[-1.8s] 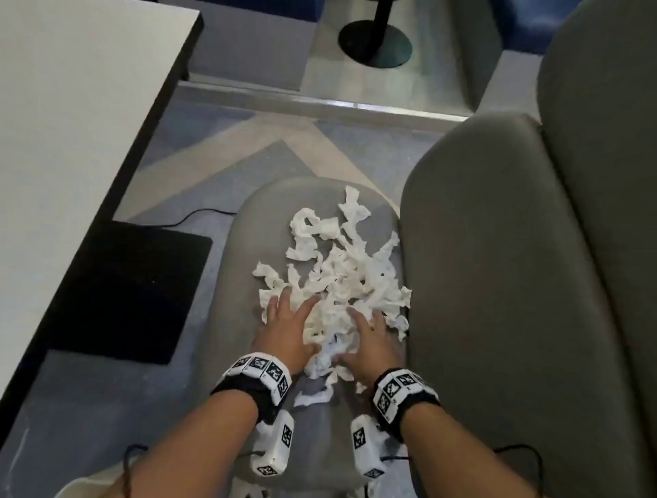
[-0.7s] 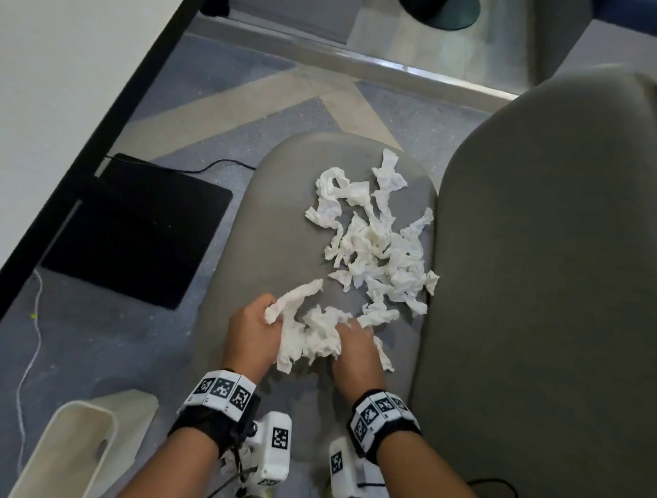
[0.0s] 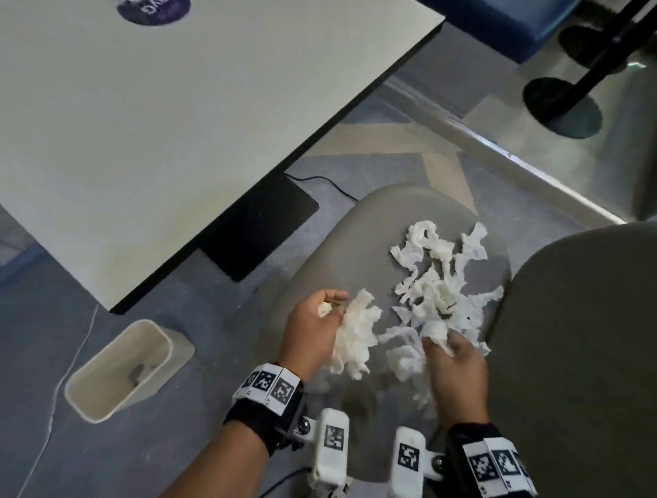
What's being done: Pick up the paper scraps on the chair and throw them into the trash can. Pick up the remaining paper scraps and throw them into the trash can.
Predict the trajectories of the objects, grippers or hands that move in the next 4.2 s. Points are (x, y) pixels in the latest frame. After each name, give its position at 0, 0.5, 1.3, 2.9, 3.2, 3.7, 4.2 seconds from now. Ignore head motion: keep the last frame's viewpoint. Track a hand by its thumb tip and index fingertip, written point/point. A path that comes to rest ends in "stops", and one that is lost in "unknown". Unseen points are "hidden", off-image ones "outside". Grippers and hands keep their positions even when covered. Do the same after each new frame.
white paper scraps: (354, 334) (330, 345) outside (135, 373) stops
white paper scraps: (414, 351) (402, 329) outside (155, 351) stops
left hand: (345, 305)/(351, 304) (295, 279)/(264, 345) outside unknown
right hand: (429, 338)/(424, 340) (367, 334)/(370, 316) outside unknown

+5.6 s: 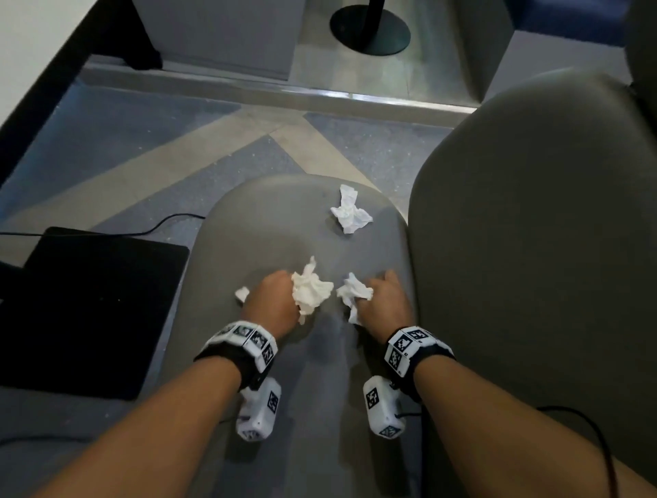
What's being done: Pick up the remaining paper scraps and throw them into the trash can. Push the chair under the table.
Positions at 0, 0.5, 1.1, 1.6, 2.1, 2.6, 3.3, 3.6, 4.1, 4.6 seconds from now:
white paper scraps: (308, 290) (299, 266) (254, 256) hidden hidden outside outside stops
white paper scraps: (354, 294) (327, 238) (322, 189) hidden hidden outside outside stops
left hand: (297, 295)/(296, 294) (297, 271)/(304, 264) (228, 207)/(262, 235) unknown
right hand: (358, 296)/(360, 298) (335, 245)/(334, 225) (294, 168)/(305, 206) unknown

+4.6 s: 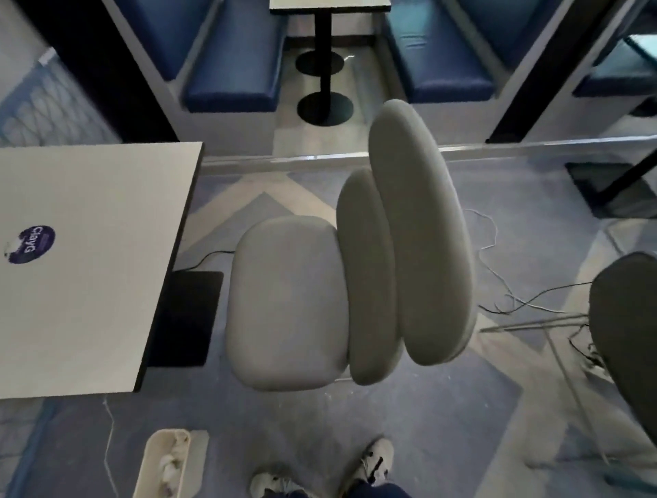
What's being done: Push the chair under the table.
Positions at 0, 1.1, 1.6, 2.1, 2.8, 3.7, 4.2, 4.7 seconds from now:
gray padded chair: (349, 282) (349, 282) (349, 282) (349, 282) (450, 188) (415, 184) (365, 178) (305, 172)

